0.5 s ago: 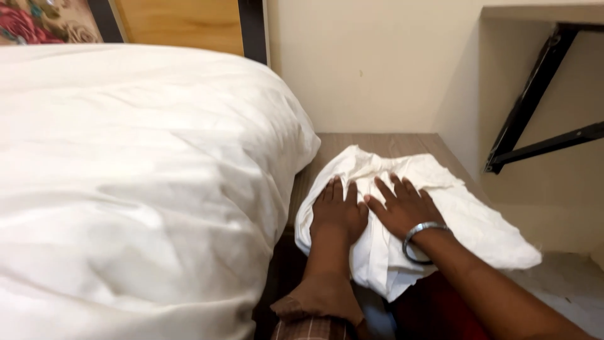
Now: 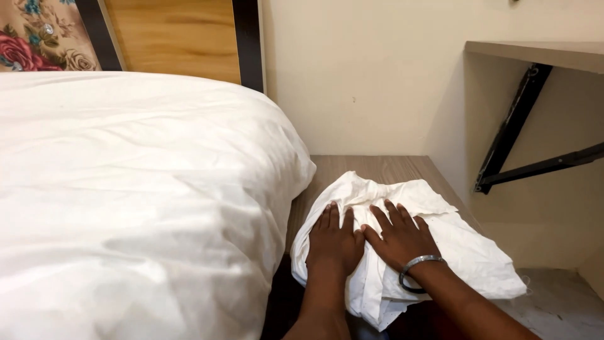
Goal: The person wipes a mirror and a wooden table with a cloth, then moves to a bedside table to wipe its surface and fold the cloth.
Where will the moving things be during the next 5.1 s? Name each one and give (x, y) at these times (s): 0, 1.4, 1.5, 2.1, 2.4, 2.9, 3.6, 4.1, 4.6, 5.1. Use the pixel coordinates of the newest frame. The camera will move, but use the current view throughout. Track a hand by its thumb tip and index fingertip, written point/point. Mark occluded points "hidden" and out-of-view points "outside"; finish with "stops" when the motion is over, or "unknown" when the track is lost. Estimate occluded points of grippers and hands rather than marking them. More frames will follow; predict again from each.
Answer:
white cloth: (396, 242) (389, 269) (390, 265) (392, 245) (389, 234) (400, 274) (397, 265) (402, 231) (402, 233) (396, 247)
left hand: (360, 227)/(348, 205) (363, 259)/(351, 231) (360, 258)/(350, 231) (353, 230)/(347, 207) (352, 219)/(346, 197) (373, 268)/(362, 238) (361, 253)/(351, 229) (362, 210)/(356, 191) (362, 212)/(353, 194) (361, 231)/(350, 207)
right hand: (366, 229)/(375, 205) (364, 258)/(377, 230) (363, 256)/(378, 229) (355, 233)/(365, 207) (356, 218)/(364, 194) (375, 270)/(384, 238) (364, 256)/(375, 230) (366, 214)/(375, 194) (368, 213)/(375, 194) (367, 232)/(375, 207)

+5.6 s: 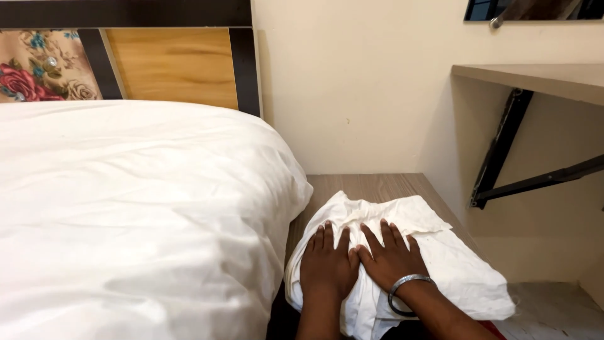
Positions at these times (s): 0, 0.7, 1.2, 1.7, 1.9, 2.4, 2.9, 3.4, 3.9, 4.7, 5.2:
white cloth: (389, 261) (381, 235) (391, 264) (398, 275) (402, 291) (393, 284) (392, 267) (391, 237) (379, 241) (396, 268) (394, 264)
left hand: (355, 249)/(344, 226) (349, 219)/(341, 200) (355, 245)/(342, 222) (365, 257)/(351, 232) (369, 277)/(353, 248) (362, 285)/(351, 256) (355, 276)/(350, 247) (353, 241)/(350, 218) (351, 229)/(341, 209) (360, 262)/(345, 235) (355, 262)/(342, 235)
right hand: (360, 249)/(366, 224) (352, 216)/(357, 199) (359, 239)/(364, 225) (371, 257)/(375, 235) (376, 277)/(379, 251) (373, 287)/(376, 257) (363, 275)/(372, 248) (364, 242)/(370, 220) (356, 225)/(360, 213) (371, 261)/(372, 234) (365, 260)/(370, 235)

